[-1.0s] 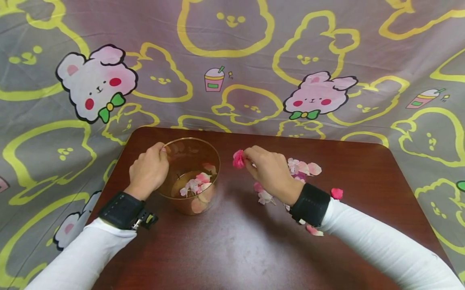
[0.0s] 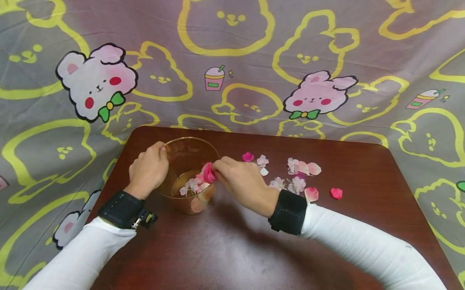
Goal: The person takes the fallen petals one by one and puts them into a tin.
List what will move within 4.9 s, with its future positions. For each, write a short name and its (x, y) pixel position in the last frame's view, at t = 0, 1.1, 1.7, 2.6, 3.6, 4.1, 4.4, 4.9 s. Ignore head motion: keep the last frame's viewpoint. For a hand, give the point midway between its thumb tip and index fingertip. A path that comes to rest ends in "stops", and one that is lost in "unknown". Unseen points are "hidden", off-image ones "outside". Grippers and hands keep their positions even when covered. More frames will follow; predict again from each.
large coral-pink rose petal: (209, 172) (194, 205) stops
right hand: (205, 172) (202, 173) (224, 165) (251, 165) (279, 168) (297, 171) (305, 173) (315, 181)

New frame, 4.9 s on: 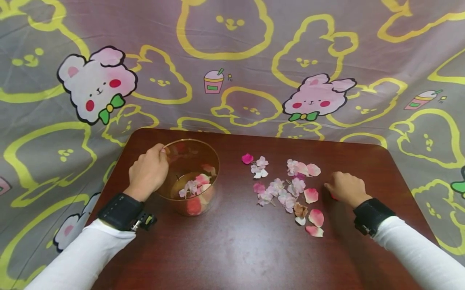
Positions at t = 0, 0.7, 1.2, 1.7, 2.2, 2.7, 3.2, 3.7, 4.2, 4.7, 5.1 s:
small hot-pink petal: hidden hidden hidden hidden hidden hidden hidden hidden hidden (232, 164) (215, 164)
right hand: (315, 182) (320, 189) (318, 190) (319, 187) (313, 181) (295, 177) (276, 170) (256, 166) (240, 163) (221, 163) (206, 167)

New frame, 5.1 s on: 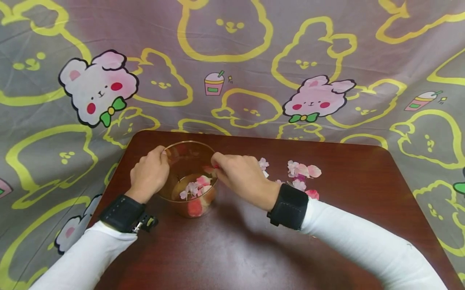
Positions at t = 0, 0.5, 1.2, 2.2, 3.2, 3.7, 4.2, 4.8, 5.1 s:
small hot-pink petal: (215, 165) (203, 171) (188, 195) stops
right hand: (207, 168) (198, 174) (197, 176) (231, 158) (270, 158) (290, 157) (300, 167) (301, 171) (303, 168)

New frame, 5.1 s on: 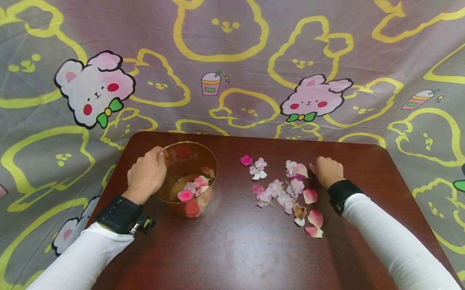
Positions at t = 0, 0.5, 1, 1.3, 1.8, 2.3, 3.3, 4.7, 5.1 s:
pale pink petal: (312, 168) (306, 161) (291, 160) (282, 162) (268, 164) (257, 165) (230, 167) (200, 182) (200, 182)
right hand: (301, 167) (294, 162) (282, 162) (272, 163) (260, 165) (250, 167) (222, 169) (197, 176) (204, 163)

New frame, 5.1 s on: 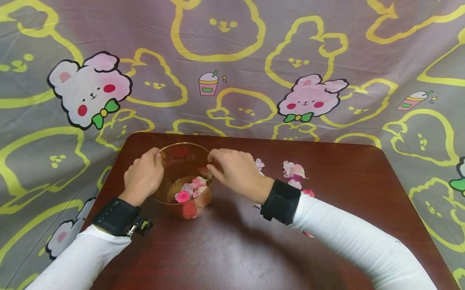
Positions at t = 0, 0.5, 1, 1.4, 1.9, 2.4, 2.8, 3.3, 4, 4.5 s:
magenta petal: (243, 161) (243, 161) (243, 161) (243, 161) (243, 161) (242, 161) (240, 169) (240, 172) (241, 169) (237, 163)
pale lilac blossom sprig: (259, 164) (259, 164) (259, 164) (259, 164) hidden hidden hidden hidden hidden (235, 173)
small white petal: (256, 177) (256, 177) (256, 177) (256, 177) (256, 177) hidden hidden hidden hidden (244, 182)
right hand: (201, 163) (221, 149) (231, 149) (236, 154) (236, 163) (235, 169) (234, 171) (235, 175) (235, 171) (230, 166)

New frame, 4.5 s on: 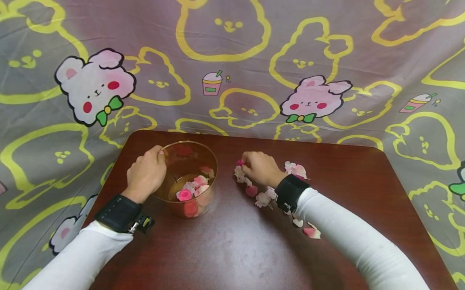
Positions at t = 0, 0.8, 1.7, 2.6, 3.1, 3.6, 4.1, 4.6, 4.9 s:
magenta petal: (240, 163) (234, 161) (221, 158) (210, 156) (201, 159) (195, 162) (190, 161) (207, 182) (207, 182)
pale lilac blossom sprig: (239, 173) (230, 174) (224, 172) (217, 166) hidden hidden hidden hidden hidden
small white petal: (246, 181) (232, 185) stops
right hand: (233, 165) (226, 162) (214, 161) (204, 160) (197, 164) (190, 166) stops

